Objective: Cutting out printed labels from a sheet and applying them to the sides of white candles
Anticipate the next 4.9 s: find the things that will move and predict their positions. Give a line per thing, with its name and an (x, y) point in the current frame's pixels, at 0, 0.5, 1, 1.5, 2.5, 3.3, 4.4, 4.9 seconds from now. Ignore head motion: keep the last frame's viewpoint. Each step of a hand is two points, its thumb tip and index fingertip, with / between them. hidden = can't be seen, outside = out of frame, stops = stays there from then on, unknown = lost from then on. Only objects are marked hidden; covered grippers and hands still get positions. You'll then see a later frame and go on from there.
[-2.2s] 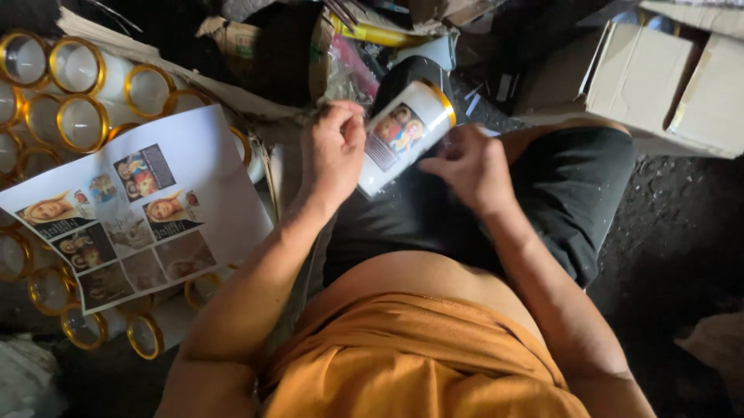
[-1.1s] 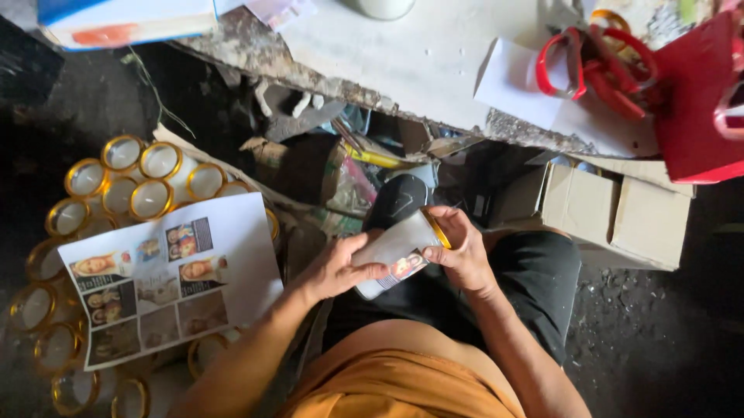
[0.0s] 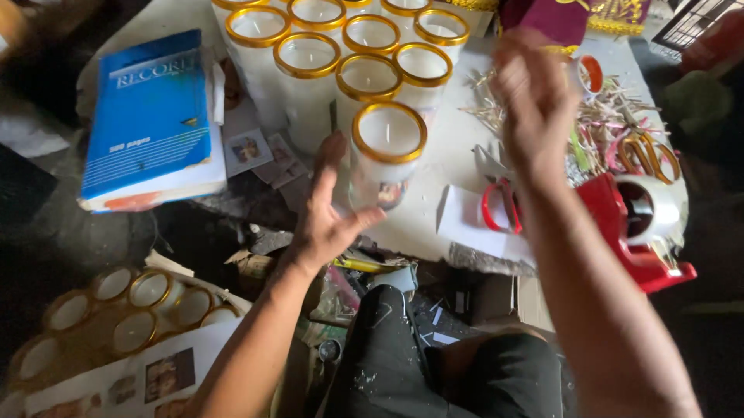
gold-rimmed white candle with dark picture label: (385, 160) (396, 137) (412, 133) (415, 130) (410, 157) stops
plain gold-rimmed white candle: hidden hidden hidden hidden (417, 200) (435, 191) (480, 210) (467, 233)
left hand: (378, 209)/(340, 143) (376, 188)/(352, 151) (383, 192)/(351, 149) (419, 179)/(349, 138) (432, 240)/(383, 177) (452, 239)/(392, 176) (474, 245)/(439, 182) (249, 184)/(257, 148)
right hand: (503, 66)/(504, 39) outside (464, 11)/(479, 5) unknown

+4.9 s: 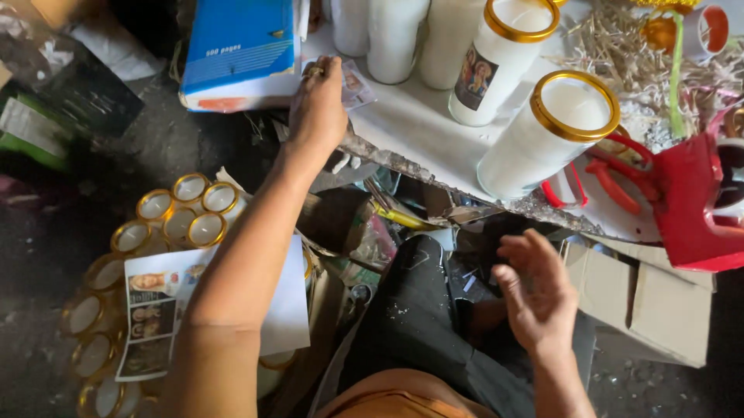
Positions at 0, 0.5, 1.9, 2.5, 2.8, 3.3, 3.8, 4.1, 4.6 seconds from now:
plain gold-rimmed white candle: (544, 137) (544, 137) (544, 137) (544, 137) (544, 137) (544, 148) (463, 223) (494, 206) (514, 217)
small blue picture label: (329, 69) (336, 66) (448, 241) (465, 246) (488, 249) (492, 282) (503, 312) (493, 292) (515, 286)
left hand: (325, 100)/(337, 63) (318, 73)/(329, 41) (437, 235)/(428, 259) (456, 239)/(445, 261) (478, 233)/(466, 239) (534, 207)/(504, 139) (421, 243)/(475, 212) (491, 261)/(470, 196) (520, 260)/(507, 194)
right hand: (501, 272)/(528, 232) (491, 276)/(507, 247) (491, 238)/(483, 233) (506, 247)/(494, 243) (493, 261)/(500, 253) (501, 291)/(507, 286) (512, 310)/(507, 307) (507, 299)/(508, 301) (526, 295)/(526, 290)

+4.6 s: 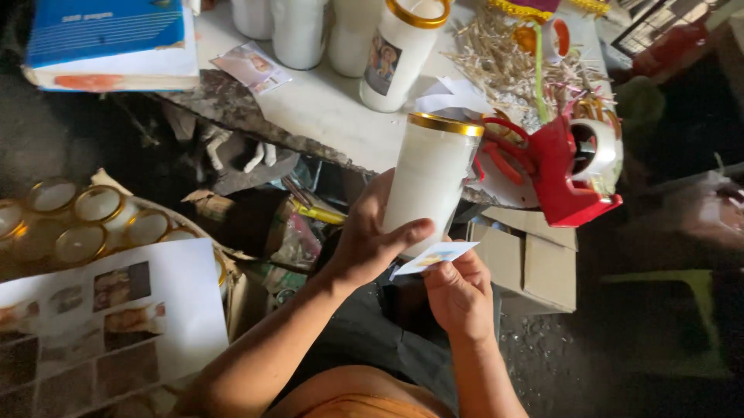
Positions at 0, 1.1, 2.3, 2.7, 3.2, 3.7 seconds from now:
plain gold-rimmed white candle: (428, 186) (436, 203) (429, 222) (359, 270) (349, 285) (355, 281)
small blue picture label: (435, 258) (450, 270) (457, 280) (479, 270) (455, 271) (363, 309)
left hand: (436, 229)/(420, 171) (437, 246)/(422, 191) (419, 283)/(408, 211) (340, 310)/(338, 250) (337, 329)/(337, 281) (342, 324)/(337, 279)
right hand: (444, 265)/(444, 260) (453, 270)/(449, 264) (458, 283)/(454, 279) (476, 282)/(470, 269) (458, 281)/(456, 281) (380, 309)/(391, 307)

